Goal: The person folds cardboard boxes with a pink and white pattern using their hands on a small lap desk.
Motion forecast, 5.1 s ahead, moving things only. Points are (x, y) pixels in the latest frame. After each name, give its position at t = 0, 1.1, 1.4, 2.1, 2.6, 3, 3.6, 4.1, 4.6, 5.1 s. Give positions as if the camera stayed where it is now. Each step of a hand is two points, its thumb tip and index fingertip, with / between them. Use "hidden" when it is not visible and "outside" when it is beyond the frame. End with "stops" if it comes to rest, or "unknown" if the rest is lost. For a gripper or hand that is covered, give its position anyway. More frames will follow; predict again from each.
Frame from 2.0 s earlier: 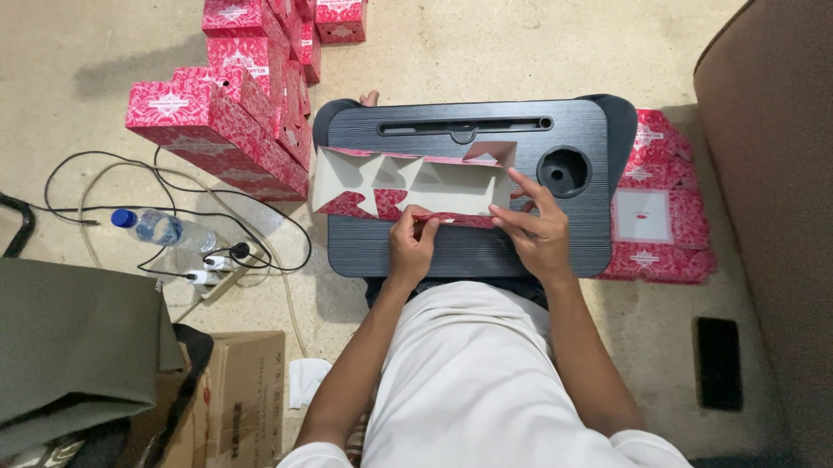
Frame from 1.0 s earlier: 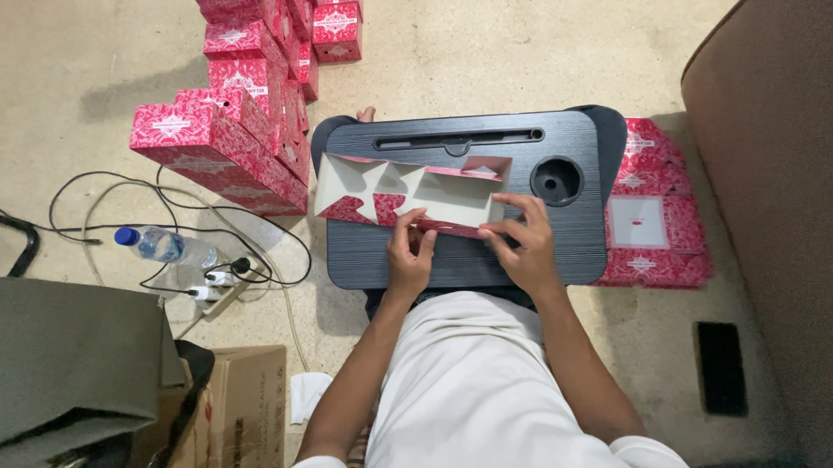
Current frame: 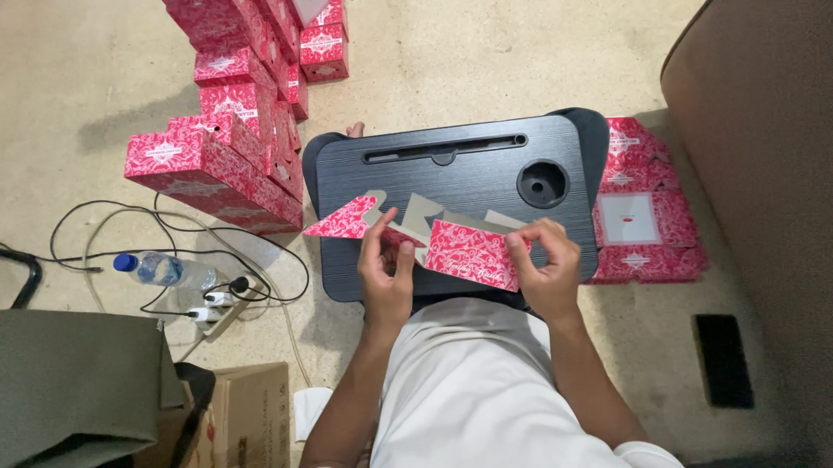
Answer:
pink patterned cardboard box: (427, 242) (450, 245) (450, 244) (455, 216) (455, 193) (457, 200) (455, 225) (420, 201) (419, 194) (436, 188)
left hand: (407, 242)/(392, 211) (461, 285)/(459, 244) (462, 295)/(461, 247) (462, 279)/(471, 238) (453, 262)/(461, 229) (432, 252)/(437, 234) (448, 312)/(457, 298) (425, 266)/(404, 228) (426, 272)/(425, 269) (424, 265)/(423, 250)
right hand: (509, 233)/(510, 246) (483, 259)/(485, 266) (485, 261)/(485, 269) (486, 252)/(488, 251) (468, 243)/(471, 243) (438, 279)/(430, 262) (509, 234)/(519, 211) (443, 284)/(441, 246) (441, 244)/(440, 197) (445, 235)/(447, 227)

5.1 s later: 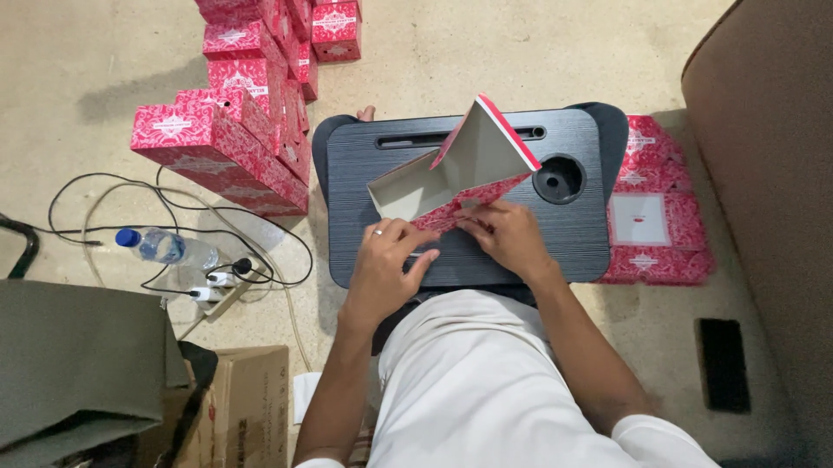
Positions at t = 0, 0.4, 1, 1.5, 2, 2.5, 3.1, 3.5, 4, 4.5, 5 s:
pink patterned cardboard box: (453, 175) (452, 193) (452, 220) (447, 269) (453, 258) (447, 269) (448, 262) (454, 256) (455, 252) (462, 237) (442, 213)
left hand: (438, 254)/(438, 238) (418, 248)/(421, 211) (430, 273)/(433, 271) (430, 260)/(445, 275) (437, 294)/(438, 275) (439, 298)/(442, 278) (432, 275)/(429, 251) (447, 277)/(449, 250) (456, 285)/(466, 262) (452, 275)/(456, 259) (481, 278)/(480, 257)
right hand: (459, 224)/(461, 216) (459, 243)/(456, 237) (465, 249)/(463, 237) (468, 267)/(480, 267) (476, 261)/(489, 263) (467, 274)/(473, 275) (462, 274)/(472, 279) (466, 273)/(474, 278) (465, 276)/(473, 279) (476, 262)/(483, 261) (480, 225)/(479, 214)

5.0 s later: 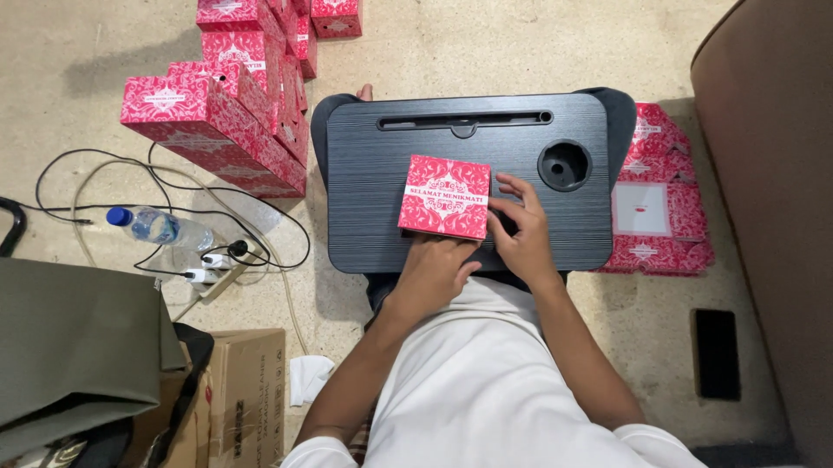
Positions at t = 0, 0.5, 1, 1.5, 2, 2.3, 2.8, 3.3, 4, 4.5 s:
pink patterned cardboard box: (445, 199) (453, 192) (452, 209) (469, 224) (467, 226) (468, 223) (468, 223) (468, 220) (466, 199) (467, 204)
left hand: (483, 265)/(482, 244) (416, 200)/(415, 171) (426, 185)/(414, 149) (442, 219)/(435, 183) (439, 222)/(435, 186) (443, 224)/(438, 188) (442, 224)/(437, 190) (440, 222)/(438, 190) (431, 213)/(440, 191) (447, 248)/(449, 201)
right hand: (484, 211)/(483, 201) (482, 205)/(488, 187) (477, 197)/(492, 192) (490, 204)/(510, 214) (500, 205)/(517, 204) (506, 201)/(516, 201) (504, 205)/(519, 206) (495, 213)/(511, 184) (489, 217)/(496, 190) (491, 255)/(491, 207)

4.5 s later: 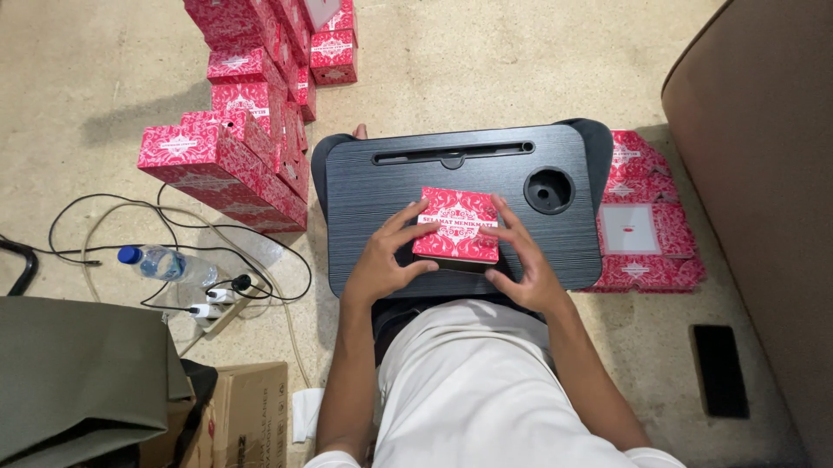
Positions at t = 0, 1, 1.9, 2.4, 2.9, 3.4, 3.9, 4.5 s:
pink patterned cardboard box: (457, 227) (460, 195) stops
left hand: (440, 270)/(440, 225) (429, 227)/(425, 217) (425, 230)/(426, 221) (426, 230)/(427, 223) (424, 230)/(427, 224) (426, 231)/(426, 225) (429, 237)/(426, 227) (424, 230)/(416, 207)
right hand: (482, 274)/(479, 229) (494, 225)/(504, 225) (495, 223)/(501, 231) (491, 225)/(498, 229) (491, 225)/(496, 229) (491, 227)/(503, 221) (492, 228)/(499, 221) (485, 233)/(495, 203)

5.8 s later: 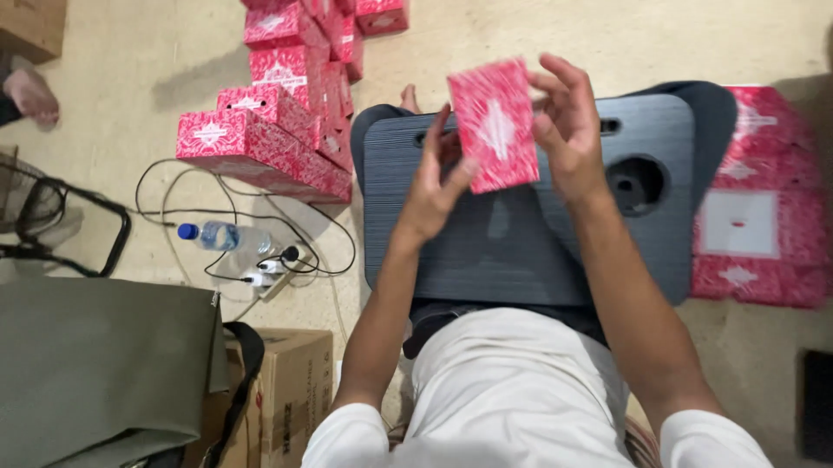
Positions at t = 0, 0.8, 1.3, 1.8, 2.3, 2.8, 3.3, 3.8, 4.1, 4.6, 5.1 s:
pink patterned cardboard box: (495, 126) (413, 85) (261, 82) (166, 122) (182, 128) (189, 105) (187, 123) (188, 136) stops
left hand: (474, 162)/(447, 107) (424, 95)/(372, 20) (294, 67)/outside (187, 87)/(82, 65) (210, 104)/(115, 81) (217, 83)/(118, 53) (216, 103)/(128, 82) (221, 119)/(128, 98) (223, 120)/(131, 101) (224, 122)/(140, 104) (222, 120)/(139, 107)
right hand: (539, 121)/(546, 62) (441, 71)/(431, 68) (469, 69)/(452, 70) (466, 70)/(451, 73) (464, 68)/(449, 71) (464, 69)/(450, 71) (462, 69)/(448, 71) (473, 75)/(455, 74) stops

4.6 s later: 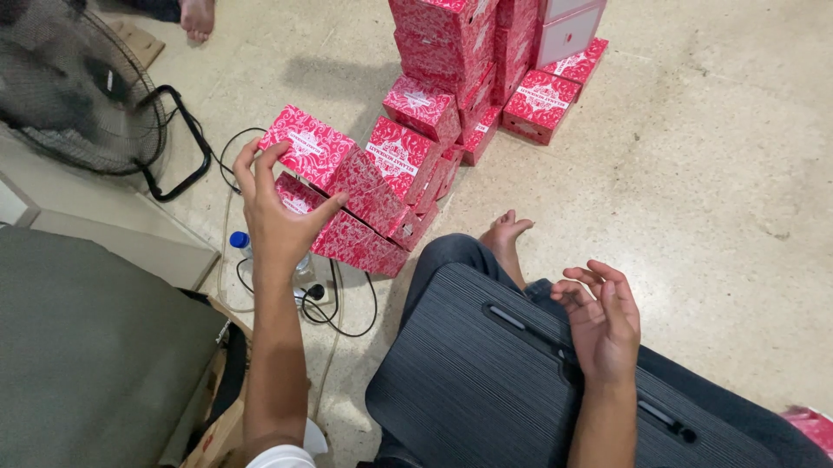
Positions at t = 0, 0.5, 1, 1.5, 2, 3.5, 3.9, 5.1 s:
flat pink patterned box blank: (814, 428) (814, 428) (814, 428) (814, 428) (814, 428) (814, 428) (814, 428) outside
left hand: (350, 198)/(290, 147) (350, 195)/(287, 146) (408, 247)/(346, 185) (621, 306)/(604, 248) (607, 311)/(604, 267) (610, 321)/(617, 305) (625, 333)/(630, 316) (632, 332)/(637, 317)
right hand: (611, 284)/(593, 263) (611, 284)/(593, 264) (608, 283)/(590, 267) (633, 285)/(605, 263) (620, 283)/(604, 266) unknown

